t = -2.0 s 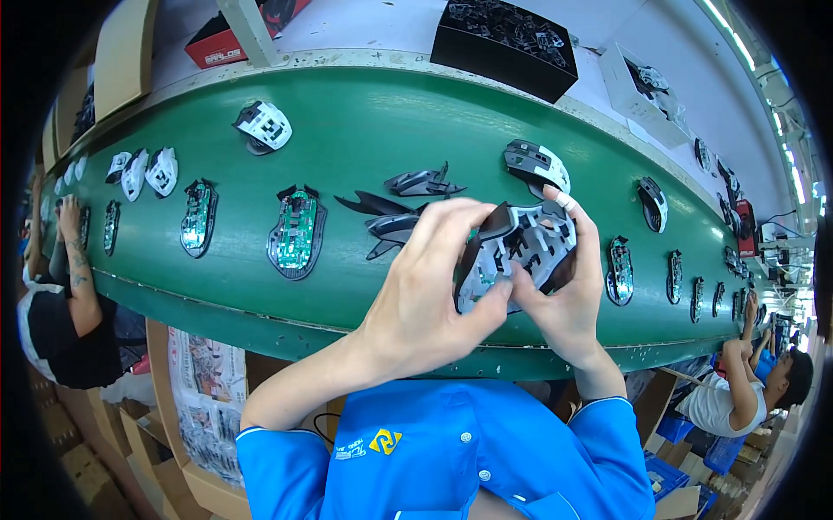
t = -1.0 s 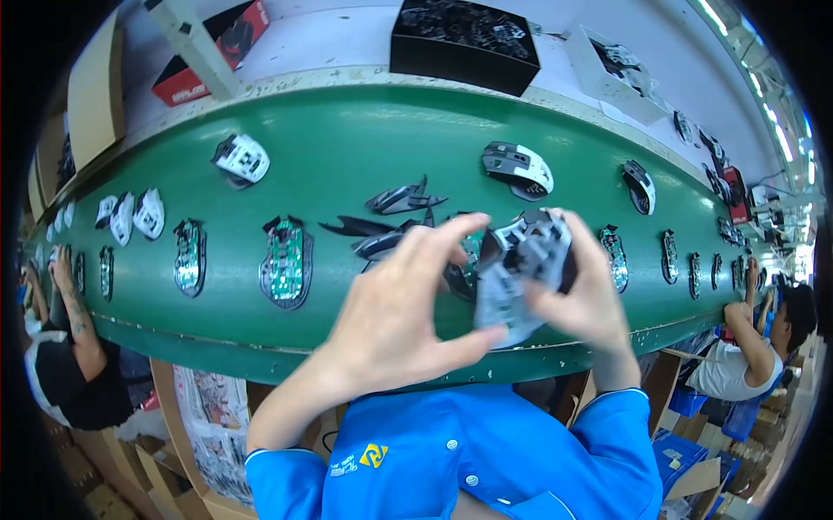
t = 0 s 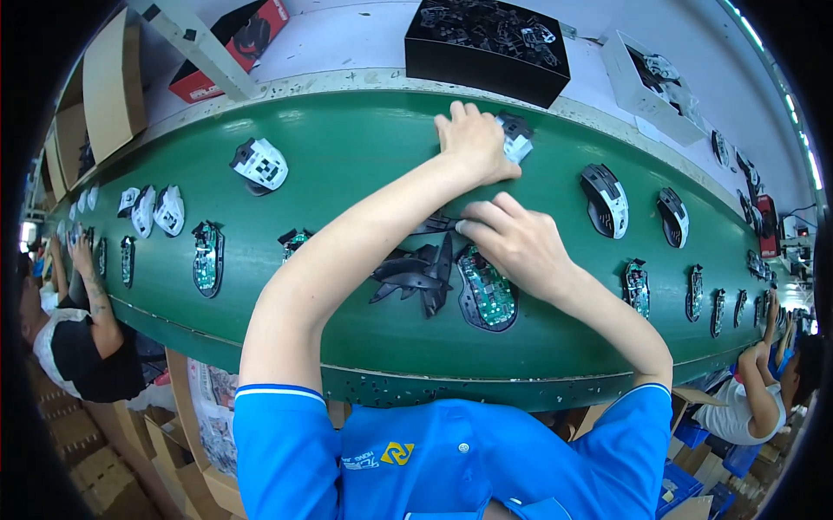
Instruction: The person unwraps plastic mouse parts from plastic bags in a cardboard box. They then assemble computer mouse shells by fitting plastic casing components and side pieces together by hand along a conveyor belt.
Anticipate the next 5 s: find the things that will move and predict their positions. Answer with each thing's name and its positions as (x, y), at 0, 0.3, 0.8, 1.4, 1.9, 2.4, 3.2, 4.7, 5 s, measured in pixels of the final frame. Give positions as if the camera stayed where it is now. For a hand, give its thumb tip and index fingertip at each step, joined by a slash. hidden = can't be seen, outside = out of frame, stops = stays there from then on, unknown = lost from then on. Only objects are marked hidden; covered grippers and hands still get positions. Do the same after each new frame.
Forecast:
white and black mouse shell: (513, 138) (450, 102) (297, 210) (339, 260) (367, 310) (364, 328) (367, 333) (243, 274) (286, 265)
black curved side panel: (437, 222) (395, 223) (388, 177) (315, 354) (272, 393) (311, 397) (325, 398) (232, 298) hidden
left hand: (509, 174)/(476, 124) (447, 132)/(424, 96) (281, 234)/(323, 215) (304, 294)/(346, 233) (356, 412)/(355, 247) (360, 403)/(341, 283) (362, 407)/(340, 286) (206, 278)/(283, 255) (245, 245)/(313, 247)
right hand: (481, 244)/(471, 233) (434, 232)/(423, 219) (416, 183)/(410, 165) (452, 314)/(440, 278) (439, 342)/(410, 328) (422, 358)/(416, 335) (434, 367)/(435, 336) (501, 213)/(503, 176) (459, 209)/(475, 201)

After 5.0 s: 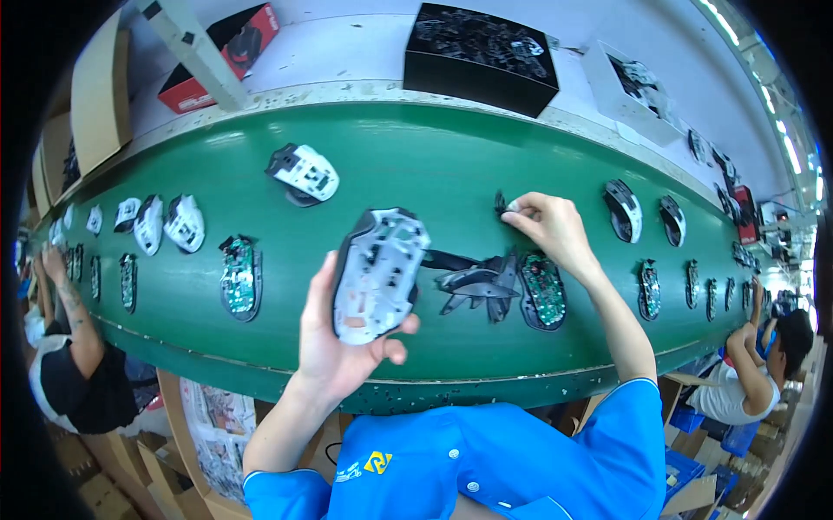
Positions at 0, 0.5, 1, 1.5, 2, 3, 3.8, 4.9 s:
white and black mouse shell: (379, 273) (456, 312) (469, 332) (464, 326) (465, 318) (469, 284) (457, 295) (498, 171)
white and black mouse shell: (302, 173) (302, 173) (302, 173) (302, 173) (302, 173) (302, 173) (302, 173) (317, 155)
small black button insert: (502, 205) (456, 324) (460, 351) (446, 339) (434, 322) (422, 302) (386, 317) hidden
left hand: (323, 254)/(399, 255) (436, 300)/(459, 305) (453, 326)/(461, 297) (447, 337)/(451, 293) (443, 315)/(443, 285) (429, 303)/(419, 261) (405, 328)/(383, 244) (317, 183)/(294, 140)
right hand: (508, 217)/(518, 210) (516, 339)/(513, 324) (521, 354)/(532, 345) (501, 334)/(470, 264) (464, 332)/(452, 243) (450, 302)/(484, 211) (432, 318)/(455, 228) (473, 297)/(471, 269)

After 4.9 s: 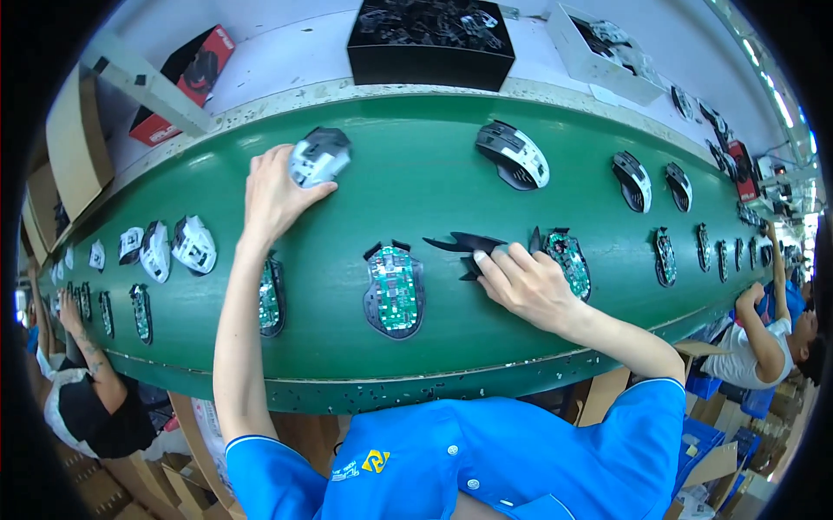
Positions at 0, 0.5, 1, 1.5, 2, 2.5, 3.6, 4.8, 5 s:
white and black mouse shell: (319, 157) (387, 223) (403, 261) (405, 271) (403, 278) (414, 312) (391, 298) (265, 285) (263, 285)
black curved side panel: hidden (497, 247) (449, 311) (439, 328) (437, 332) (436, 359) (410, 339) (265, 326) (263, 321)
left hand: (324, 186)/(294, 145) (391, 265)/(388, 223) (408, 366)/(342, 213) (416, 374)/(332, 221) (407, 365)/(340, 234) (405, 385)/(360, 271) (380, 374)/(345, 265) (220, 333)/(276, 260) (220, 323)/(270, 263)
right hand: (493, 280)/(489, 254) (496, 257)/(491, 163) (489, 289)/(476, 265) (474, 306)/(465, 279) (462, 319)/(460, 286) (452, 355)/(428, 199) (431, 331)/(393, 211) (459, 56)/(455, 36) (441, 32)/(438, 25)

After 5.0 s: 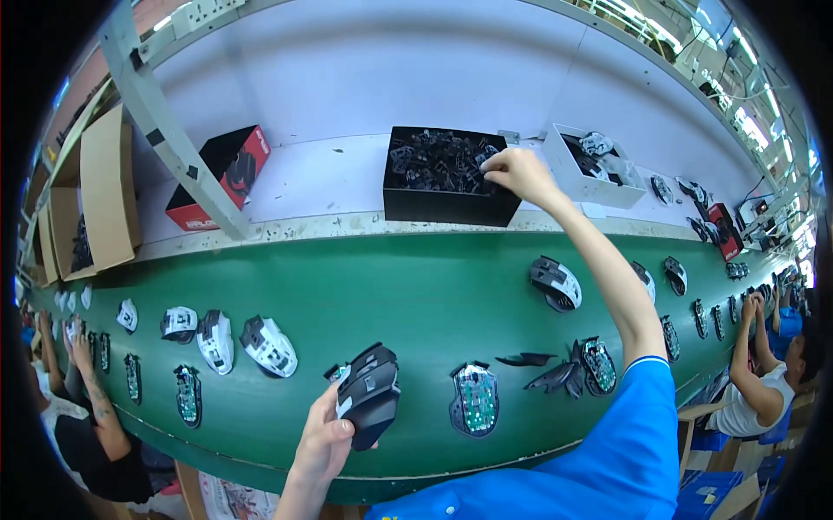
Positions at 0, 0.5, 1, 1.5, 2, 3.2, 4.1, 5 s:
white and black mouse shell: (367, 393) (354, 385) (336, 382) (335, 393) (365, 425) (420, 465) (408, 445) (393, 413)
black curved side panel: (374, 422) (362, 416) (342, 409) (334, 415) hidden hidden hidden hidden
small black button insert: hidden hidden hidden (436, 266) (428, 426) (425, 458) (406, 440) (393, 406)
left hand: (345, 422)/(367, 374) (330, 412)/(353, 372) (308, 409)/(343, 375) (298, 407)/(350, 385) (324, 417)/(397, 402) (421, 459)/(428, 422) (400, 438)/(407, 404) (379, 409)/(377, 382)
right hand: (491, 176)/(487, 169) (434, 171)/(428, 164) (424, 161)/(429, 154) (444, 238)/(432, 248) (443, 423)/(437, 407) (461, 454)/(438, 448) (422, 445)/(396, 389) (409, 421)/(414, 340)

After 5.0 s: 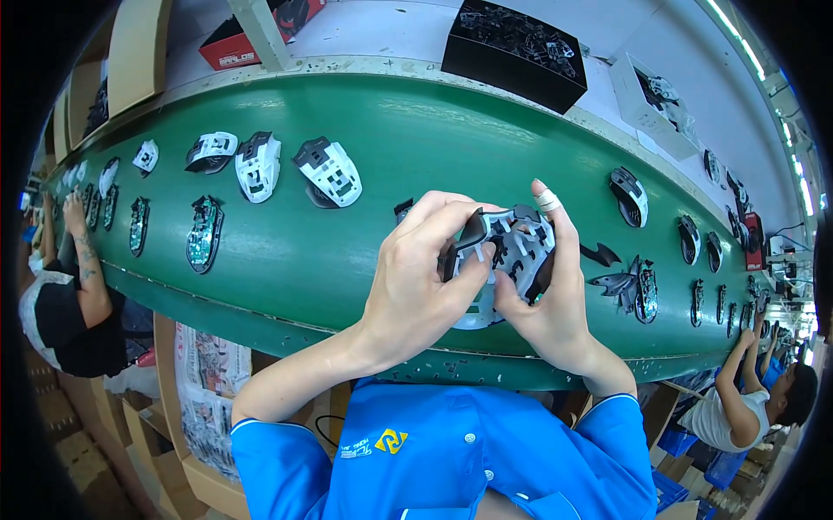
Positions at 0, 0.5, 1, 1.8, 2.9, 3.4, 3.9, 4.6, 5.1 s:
white and black mouse shell: (497, 260) (518, 251) (510, 257) (551, 143) (563, 174) stops
white and black mouse shell: (328, 172) (328, 172) (328, 172) (328, 172) (336, 167) (336, 131) (227, 178) (383, 282) (396, 302)
black curved side panel: hidden hidden hidden hidden hidden (369, 219) (370, 152) (405, 284) (407, 317)
black curved side panel: (599, 253) (599, 253) (599, 253) (599, 253) (596, 240) (336, 226) (320, 223) stops
left hand: (482, 252)/(487, 221) (488, 286)/(487, 210) (475, 278)/(478, 207) (298, 245)/(271, 183) (346, 171)/(306, 131) (332, 158)/(307, 119) (217, 189)/(253, 178) (348, 305)/(389, 260) (368, 365)/(403, 267)
right hand: (499, 277)/(540, 184) (510, 263)/(556, 179) (497, 274)/(529, 198) (560, 157)/(559, 134) (600, 257)/(612, 245) (372, 232)/(367, 204) (352, 123)/(353, 132) (406, 300)/(364, 286) (416, 354)/(385, 267)

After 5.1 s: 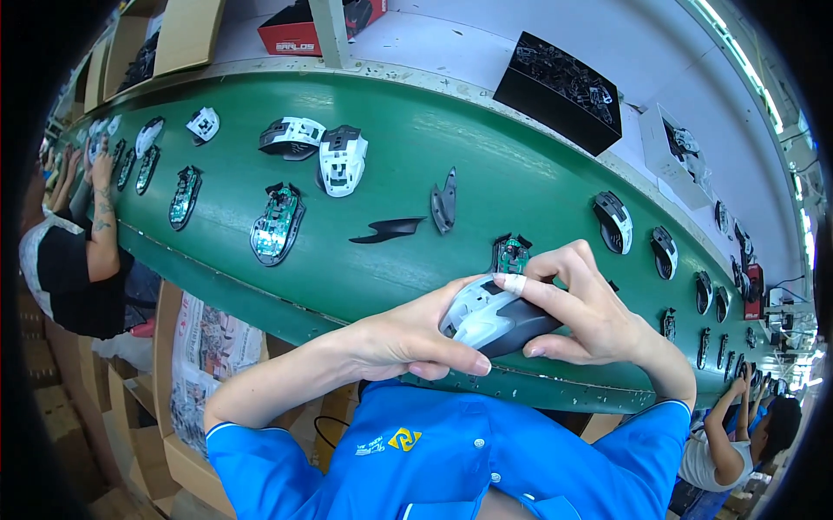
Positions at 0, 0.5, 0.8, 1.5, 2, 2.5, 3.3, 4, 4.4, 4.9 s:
white and black mouse shell: (497, 316) (494, 309) (488, 298) (491, 299) (526, 307) (511, 290) (394, 230) (395, 206) (384, 210) (390, 211)
black curved side panel: (521, 329) (507, 350) (501, 343) (521, 338) (557, 347) (528, 333) (378, 261) (391, 240) (381, 243) hidden
small black button insert: hidden hidden hidden hidden hidden hidden hidden hidden (514, 51) (536, 75)
left hand: (482, 370)/(496, 286) (480, 388)/(487, 260) (482, 376)/(478, 243) (469, 366)/(472, 242) (498, 371)/(504, 267) (505, 351)/(504, 248) (348, 243)/(397, 239) (356, 215)/(389, 202) (346, 223)/(379, 204) (346, 171)/(423, 200)
right hand: (523, 361)/(505, 283) (511, 367)/(502, 319) (514, 356)/(505, 310) (547, 335)/(566, 285) (579, 363)/(529, 235) (544, 350)/(516, 228) (621, 120)/(621, 108) (554, 65)/(548, 54) (527, 50)/(520, 44) (563, 76)/(559, 73)

